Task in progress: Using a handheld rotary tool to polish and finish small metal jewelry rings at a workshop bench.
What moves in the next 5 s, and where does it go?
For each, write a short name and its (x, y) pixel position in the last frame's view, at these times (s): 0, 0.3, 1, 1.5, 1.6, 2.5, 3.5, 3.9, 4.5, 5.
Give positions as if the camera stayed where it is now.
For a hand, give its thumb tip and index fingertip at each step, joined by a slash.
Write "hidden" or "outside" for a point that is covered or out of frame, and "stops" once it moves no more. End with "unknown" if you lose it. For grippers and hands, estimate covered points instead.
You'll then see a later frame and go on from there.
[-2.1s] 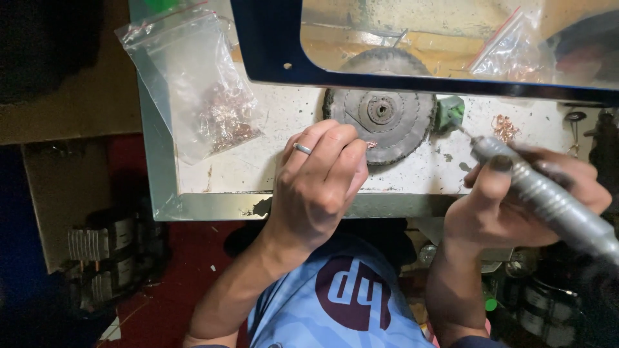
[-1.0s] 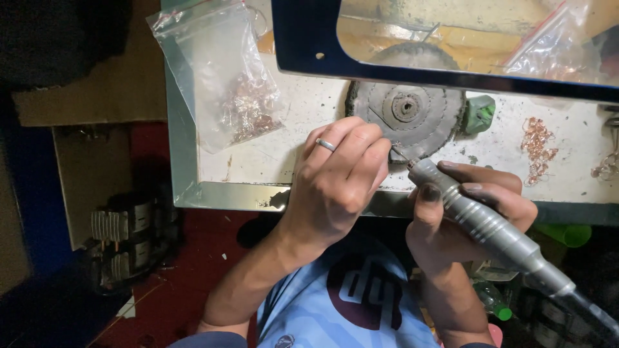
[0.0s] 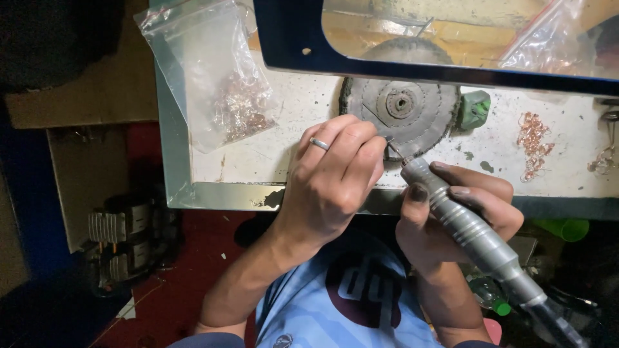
silver rotary tool handpiece: (469, 230) (465, 229) (470, 224) (467, 223) (470, 226) (468, 238) (470, 228) (504, 238) (497, 232) (489, 229)
left hand: (373, 138)/(379, 144) (372, 135)/(376, 141) (367, 134)/(375, 140) (368, 135)/(374, 140) (368, 134)/(374, 141) (371, 140)/(378, 145) (368, 143)/(376, 148) (375, 144)/(378, 137) (358, 138)/(367, 134) (363, 139)/(364, 134)
right hand: (420, 186)/(468, 196) (419, 187)/(466, 197) (417, 183)/(464, 189) (418, 183)/(464, 189) (423, 186)/(470, 193) (424, 192)/(469, 205) (420, 186)/(466, 194) (467, 203)/(499, 210) (453, 198)/(495, 203) (439, 196)/(486, 196)

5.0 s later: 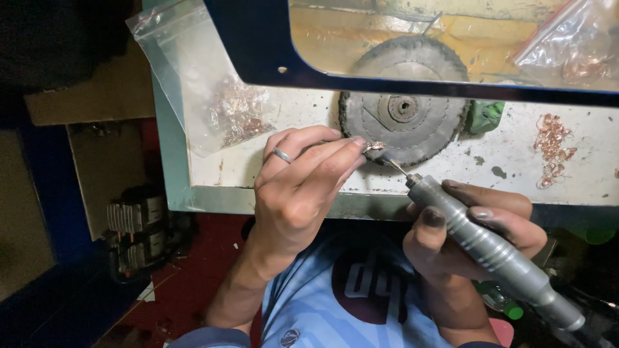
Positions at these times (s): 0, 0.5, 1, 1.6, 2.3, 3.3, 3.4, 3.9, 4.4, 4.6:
silver rotary tool handpiece: (489, 249) (471, 237) (501, 248) (510, 250) (509, 252) outside (538, 342) hidden hidden hidden
small polished metal ring: (374, 147) (371, 146) (379, 151) (371, 153) (364, 170) (339, 211) (340, 218) (250, 150) (158, 80) (160, 72)
left hand: (359, 148)/(358, 145) (352, 145)/(364, 148) (360, 150)/(375, 145) (364, 153)/(367, 143) (354, 181)/(352, 163) (335, 232)/(326, 217) (338, 234)/(325, 223) (162, 150)/(157, 152) (159, 86)/(158, 73) (160, 81)/(167, 75)
right hand: (437, 212)/(489, 212) (414, 204)/(469, 201) (451, 217)/(498, 214) (461, 221)/(503, 216) (460, 221)/(505, 218) (458, 297)/(489, 333) (489, 290)/(514, 313) (481, 193)/(492, 188) (465, 175)/(476, 171) (460, 191)/(481, 183)

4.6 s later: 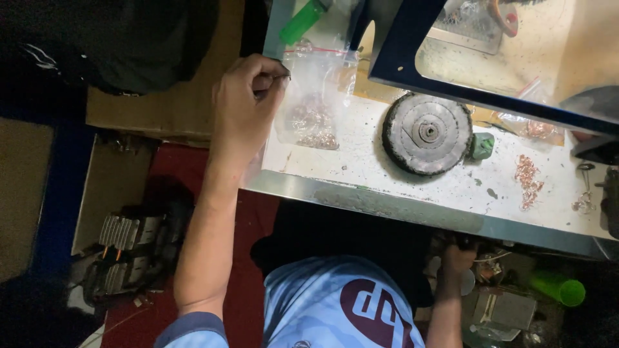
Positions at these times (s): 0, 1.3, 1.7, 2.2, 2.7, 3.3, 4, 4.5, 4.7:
small polished metal ring: (285, 76) (314, 93) (327, 116) (344, 146) (362, 178) (368, 166) (369, 169) (365, 181) (365, 181)
clear zip bag full of rose-gold rings: (315, 92) (323, 109) (316, 131) (349, 168) (359, 172) stops
left hand: (283, 82)/(289, 79) (306, 93)/(308, 89) (290, 120)/(290, 119) (341, 147)/(349, 157) (360, 184)/(367, 184) (355, 172)/(367, 173) (361, 176)/(372, 177) (354, 182)/(359, 168) (361, 184)/(365, 181)
right hand: (452, 236)/(469, 231) (319, 183)/(317, 144) (358, 160)/(359, 133) (365, 181)/(364, 170) (352, 185)/(365, 178) (376, 173)/(375, 169) (363, 185)/(368, 165) (363, 189)/(374, 173) (367, 187)/(374, 176)

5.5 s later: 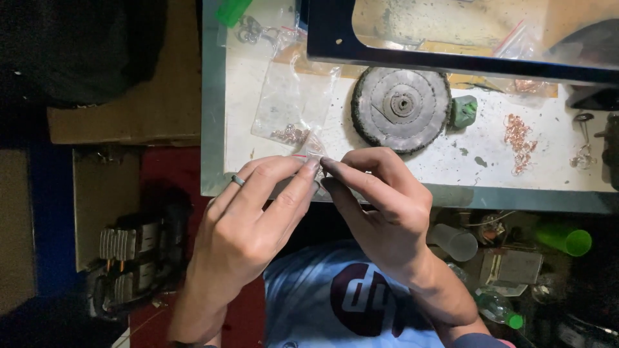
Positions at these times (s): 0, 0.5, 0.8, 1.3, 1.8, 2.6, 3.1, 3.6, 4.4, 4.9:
clear zip bag full of rose-gold rings: (311, 162) (305, 166) (300, 188) (309, 221) (312, 221) (315, 210) (286, 87) stops
gray cloth buffing wheel: (401, 106) (401, 106) (401, 106) (401, 106) (401, 106) (401, 106) (401, 106) (401, 106) (404, 108) (410, 126)
left hand: (312, 177)/(314, 163) (290, 189)/(308, 171) (297, 194)/(287, 178) (291, 229)/(258, 210) (292, 231)/(257, 200) (291, 207)/(290, 219) (282, 114)/(263, 74) (296, 138)/(294, 126) (415, 141)/(409, 98) (431, 163)/(422, 123)
right hand: (332, 176)/(329, 160) (312, 204)/(323, 165) (326, 209)/(313, 201) (340, 219)/(355, 208) (337, 228)/(354, 216) (340, 223)/(356, 218) (438, 216)/(445, 209) (524, 201)/(533, 194) (547, 172)/(523, 153) (522, 151)/(526, 142)

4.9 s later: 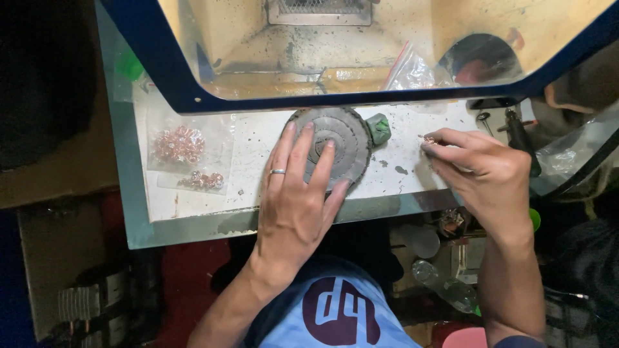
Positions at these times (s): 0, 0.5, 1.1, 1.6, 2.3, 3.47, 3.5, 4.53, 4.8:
silver rotary tool handpiece: hidden hidden hidden hidden hidden hidden hidden (420, 243) (432, 324)
bunch of rose-gold rings: (429, 142) (339, 132) stops
a few rose-gold rings: hidden hidden (437, 167) (407, 160) (358, 147) hidden hidden hidden hidden
small rose-gold ring: hidden hidden hidden hidden hidden hidden hidden (349, 212) (369, 237)
left hand: (347, 180)/(329, 145) (338, 184)/(322, 143) (294, 183)/(279, 157) (298, 189)/(290, 168) (283, 185)/(282, 170) (314, 141)/(313, 139) (315, 141)/(314, 140) (338, 219)/(339, 218) (363, 243)/(357, 247)
right hand: (426, 157)/(426, 149) (359, 144)/(341, 142) (460, 166)/(460, 145) (437, 170)/(427, 157) (370, 154)/(375, 142) (431, 205)/(448, 199) (429, 205)/(445, 198) (399, 234)/(401, 225) (412, 322)/(408, 303)

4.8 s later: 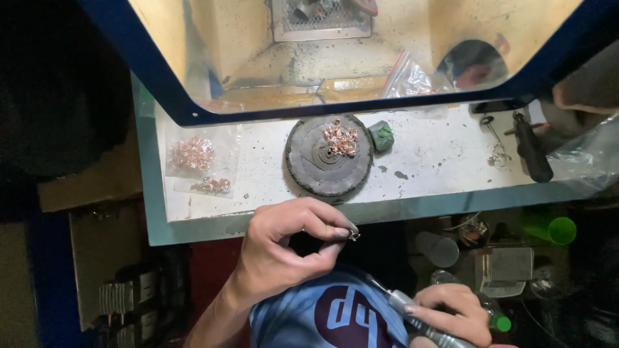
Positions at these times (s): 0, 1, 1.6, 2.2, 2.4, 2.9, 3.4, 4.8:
silver rotary tool handpiece: (430, 327) (392, 259) (395, 241) (434, 187) (434, 183) (405, 237) (382, 228) (392, 231)
small rose-gold ring: (353, 234) (336, 235) (338, 222) (316, 169) (316, 171) (312, 173) hidden hidden
left hand: (348, 240)/(340, 243) (318, 245)/(328, 237) (330, 221)/(327, 217) (301, 177)/(305, 173) (295, 177)/(304, 174) (290, 183)/(299, 175) (302, 185)/(304, 177) (298, 173)/(306, 178)
right hand: (410, 324)/(407, 304) (348, 248)/(374, 246) (352, 233)/(378, 229) (402, 169)/(422, 158) (403, 163)/(420, 157) (380, 219)/(395, 210) (352, 207)/(361, 198) (360, 211)/(372, 203)

